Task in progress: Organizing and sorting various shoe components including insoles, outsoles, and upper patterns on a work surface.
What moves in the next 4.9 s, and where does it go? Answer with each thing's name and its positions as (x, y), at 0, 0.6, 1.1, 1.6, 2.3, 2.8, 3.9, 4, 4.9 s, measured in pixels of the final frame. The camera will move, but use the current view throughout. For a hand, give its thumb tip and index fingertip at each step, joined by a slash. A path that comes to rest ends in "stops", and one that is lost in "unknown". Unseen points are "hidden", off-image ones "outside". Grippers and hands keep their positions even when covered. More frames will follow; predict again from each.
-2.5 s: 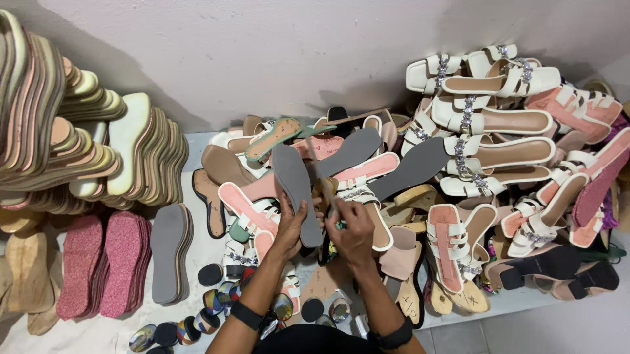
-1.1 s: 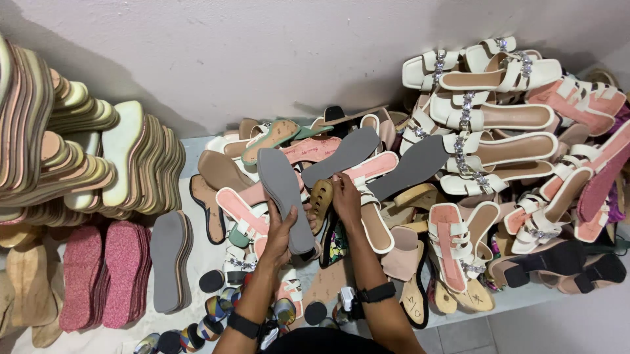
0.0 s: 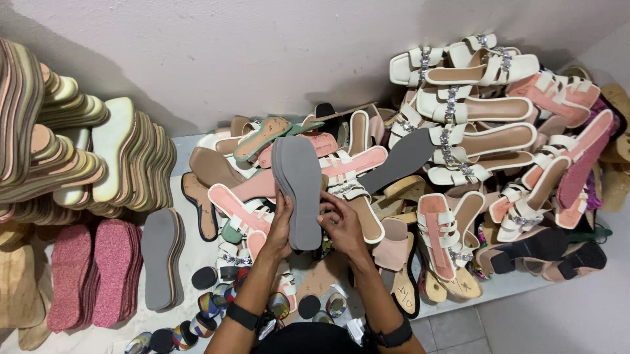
stack of gray insoles: (298, 193) (307, 197) (307, 199) (306, 198) (288, 202) (287, 219) (212, 245) (204, 246) (211, 252)
dark gray insole: (399, 160) (399, 160) (398, 159) (358, 146) hidden hidden hidden hidden hidden
left hand: (288, 197)/(281, 179) (311, 209)/(308, 193) (314, 210)/(312, 195) (313, 209)/(307, 192) (284, 219)/(276, 200) (292, 261)/(268, 223) (203, 292)/(175, 253) (200, 281)/(197, 266) (183, 284)/(180, 254)
right hand: (319, 221)/(322, 194) (365, 199)/(373, 192) (360, 185)/(373, 186) (362, 188)/(370, 174) (310, 244)/(309, 219) (286, 250)/(314, 204) (161, 272)/(184, 253) (147, 279)/(173, 252) (187, 259)/(210, 233)

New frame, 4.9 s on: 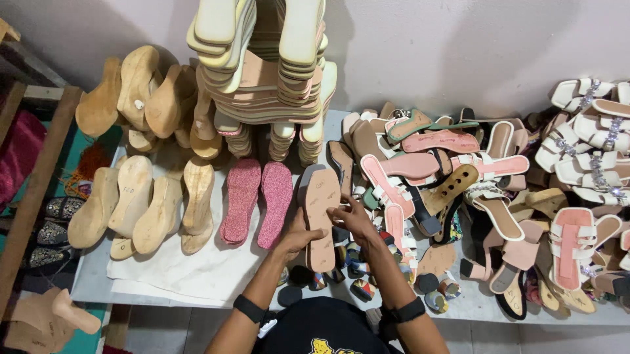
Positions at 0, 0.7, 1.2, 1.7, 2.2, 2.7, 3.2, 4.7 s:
stack of gray insoles: (321, 216) (313, 206) (311, 204) (311, 204) (314, 205) stops
left hand: (324, 231)/(315, 207) (322, 226)/(292, 193) (320, 228)/(296, 188) (319, 226)/(307, 189) (328, 232)/(309, 193) (356, 264)/(345, 246) (377, 266)/(375, 247) (360, 278)/(347, 257)
right hand: (330, 211)/(341, 195) (318, 201)/(325, 192) (315, 202)/(329, 187) (315, 205)/(330, 186) (339, 217)/(349, 201) (393, 265)/(401, 255) (395, 270)/(403, 247) (359, 268)/(350, 256)

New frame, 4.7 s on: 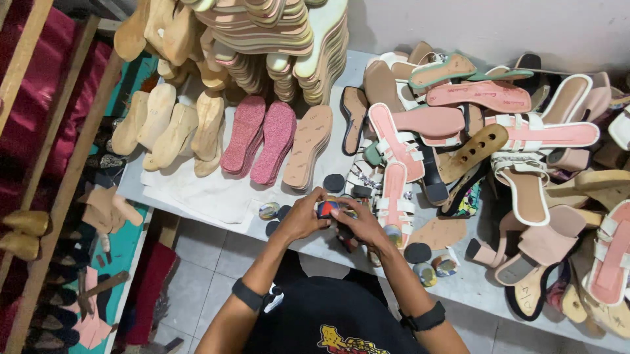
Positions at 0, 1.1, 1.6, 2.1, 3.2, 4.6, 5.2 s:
multicolored block heel: (324, 209) (191, 196) (190, 189) (187, 190) (192, 198) stops
multicolored block heel: (344, 210) (222, 201) (213, 193) (210, 192) (214, 199) stops
multicolored block heel: (269, 210) (269, 210) (269, 210) (269, 210) (274, 224) (247, 212) (234, 205)
multicolored block heel: (285, 212) (285, 212) (285, 212) (285, 212) (283, 226) (267, 217) (249, 219)
left hand: (331, 224)/(324, 201) (202, 208)/(193, 184) (200, 200)/(191, 177) (197, 203)/(189, 183) (272, 233)/(275, 216) (241, 206)/(250, 205) (241, 213)/(229, 196)
right hand: (334, 215)/(332, 204) (223, 215)/(222, 189) (211, 206)/(214, 181) (212, 206)/(216, 181) (287, 230)/(285, 219) (264, 222)/(263, 207) (236, 228)/(245, 210)

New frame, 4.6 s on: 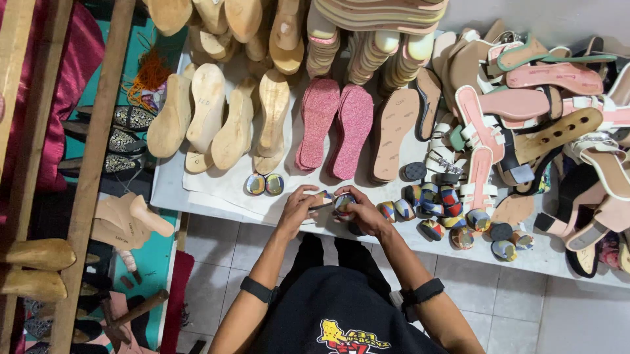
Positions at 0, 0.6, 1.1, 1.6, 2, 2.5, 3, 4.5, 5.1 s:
multicolored block heel: (320, 201) (300, 194) (297, 194) (299, 192) (298, 194) (298, 195) (299, 195) (292, 194) (292, 194)
multicolored block heel: (344, 206) (322, 208) (327, 207) (316, 195) (315, 198) (314, 199) stops
multicolored block heel: (356, 229) (356, 229) (356, 229) (356, 229) (356, 229) (356, 229) (356, 229) (357, 220) (343, 209)
multicolored block heel: (388, 211) (388, 211) (388, 211) (388, 211) (388, 211) (388, 211) (388, 211) (388, 219) (367, 213)
left hand: (315, 195)/(319, 193) (309, 203)/(294, 185) (306, 203)/(292, 184) (300, 207)/(298, 181) (300, 207)/(296, 182) (290, 195)/(297, 182) (289, 198)/(297, 182) (356, 215)/(357, 216) (341, 200)/(347, 197)
right hand: (343, 210)/(337, 195) (313, 219)/(314, 199) (314, 215)/(321, 202) (310, 209)/(322, 184) (311, 209)/(322, 189) (314, 213)/(316, 188) (313, 212)/(316, 186) (390, 227)/(390, 207) (364, 225)/(377, 204)

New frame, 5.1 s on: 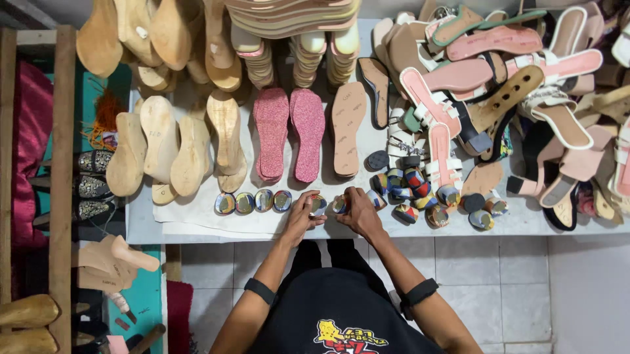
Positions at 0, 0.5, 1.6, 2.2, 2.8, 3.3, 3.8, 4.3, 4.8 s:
multicolored block heel: (316, 206) (311, 204) (302, 200) stops
multicolored block heel: (340, 205) (328, 202) (318, 198) (318, 199) stops
multicolored block heel: (375, 200) (375, 200) (375, 200) (375, 200) (375, 200) (373, 201) (372, 202) (360, 200) (351, 207)
left hand: (311, 197)/(318, 193) (320, 215)/(308, 190) (308, 214)/(299, 191) (303, 213)/(300, 191) (324, 222)/(322, 207) (355, 221)/(352, 210) (377, 210)/(361, 195) (351, 197)/(355, 187) (354, 207)/(345, 191)
right hand: (338, 217)/(346, 194) (329, 219)/(327, 192) (324, 211)/(313, 189) (324, 212)/(315, 191) (351, 218)/(349, 193) (379, 208)/(378, 189) (376, 215)/(380, 193) (389, 194)/(378, 178) (379, 189)/(374, 168)

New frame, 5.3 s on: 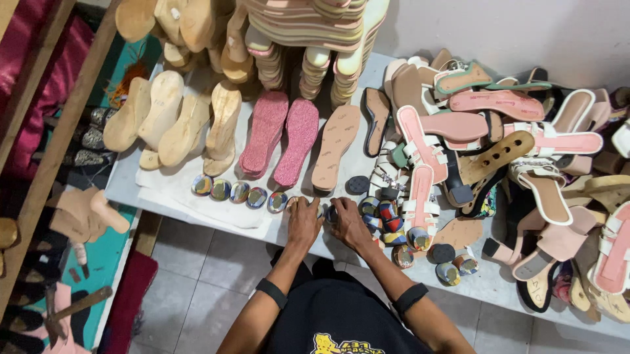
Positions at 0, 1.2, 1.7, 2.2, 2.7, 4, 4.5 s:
multicolored block heel: hidden hidden hidden hidden (380, 219) (345, 225) (341, 222)
left hand: (323, 219)/(318, 198) (312, 220)/(317, 197) (296, 217)/(305, 194) (306, 214)/(317, 199) (342, 224)/(346, 213) (339, 230)/(334, 214) (334, 234)/(331, 224)
right hand: (334, 230)/(332, 200) (336, 222)/(332, 201) (339, 220)/(334, 199) (340, 223)/(336, 202) (372, 231)/(369, 219) (346, 240)/(350, 212) (340, 235)/(345, 213)

